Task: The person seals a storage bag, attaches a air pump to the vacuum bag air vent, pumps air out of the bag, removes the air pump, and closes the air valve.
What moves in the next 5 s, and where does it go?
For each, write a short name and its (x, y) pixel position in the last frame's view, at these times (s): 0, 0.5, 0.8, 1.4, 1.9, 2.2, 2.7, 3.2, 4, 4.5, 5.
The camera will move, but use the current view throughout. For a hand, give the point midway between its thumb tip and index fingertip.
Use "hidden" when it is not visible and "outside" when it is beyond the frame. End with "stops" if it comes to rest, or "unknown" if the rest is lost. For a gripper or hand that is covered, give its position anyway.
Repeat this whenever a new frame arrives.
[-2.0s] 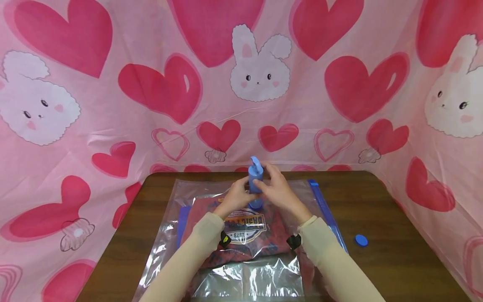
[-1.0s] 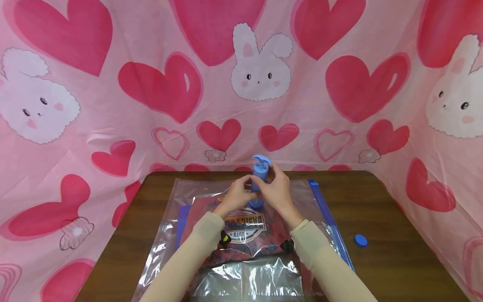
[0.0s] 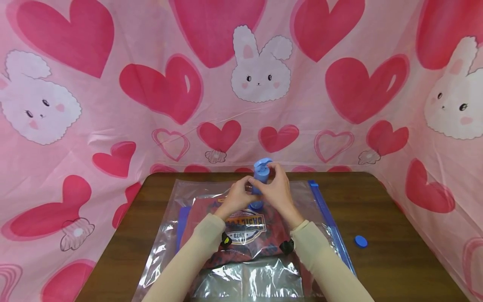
blue hand air pump: (260, 185) (260, 183) (259, 182) (262, 181) (279, 186) (293, 190) (322, 195) (342, 199) (367, 204) (368, 204) (372, 204)
left hand: (261, 191) (260, 189) (260, 189) (262, 188) (241, 198) (223, 208) (208, 220) (204, 225) (199, 233) (198, 238) (198, 239)
right hand: (259, 173) (261, 172) (260, 171) (264, 170) (283, 176) (299, 180) (331, 184) (354, 189) (381, 193) stops

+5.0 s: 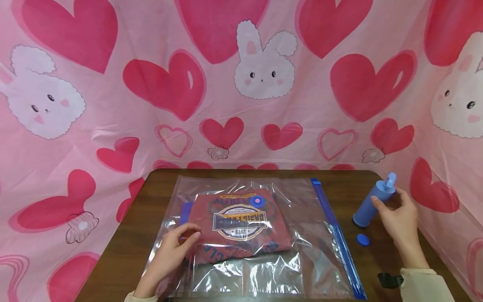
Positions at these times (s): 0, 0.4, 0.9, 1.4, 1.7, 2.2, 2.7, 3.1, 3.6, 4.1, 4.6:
round blue valve cap: (363, 239) (363, 239) (363, 239) (363, 239) (363, 239) (363, 239) (363, 239) (361, 239) (360, 234) (343, 220) (308, 202)
left hand: (200, 234) (198, 234) (197, 234) (198, 231) (202, 228) (210, 224) (224, 217) (232, 214) (241, 211) (248, 207) (247, 204)
right hand: (387, 193) (390, 194) (391, 194) (395, 200) (400, 213) (380, 233) (364, 238) (359, 240) (360, 236) (341, 221) (305, 205)

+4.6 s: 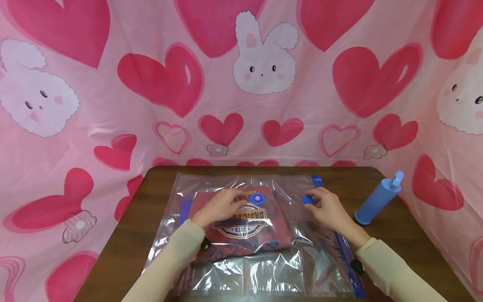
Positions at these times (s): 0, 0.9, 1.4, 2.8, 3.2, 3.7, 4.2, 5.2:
round blue valve cap: (309, 200) (265, 186) (257, 196) stops
right hand: (306, 202) (262, 190) (254, 197) (256, 201) stops

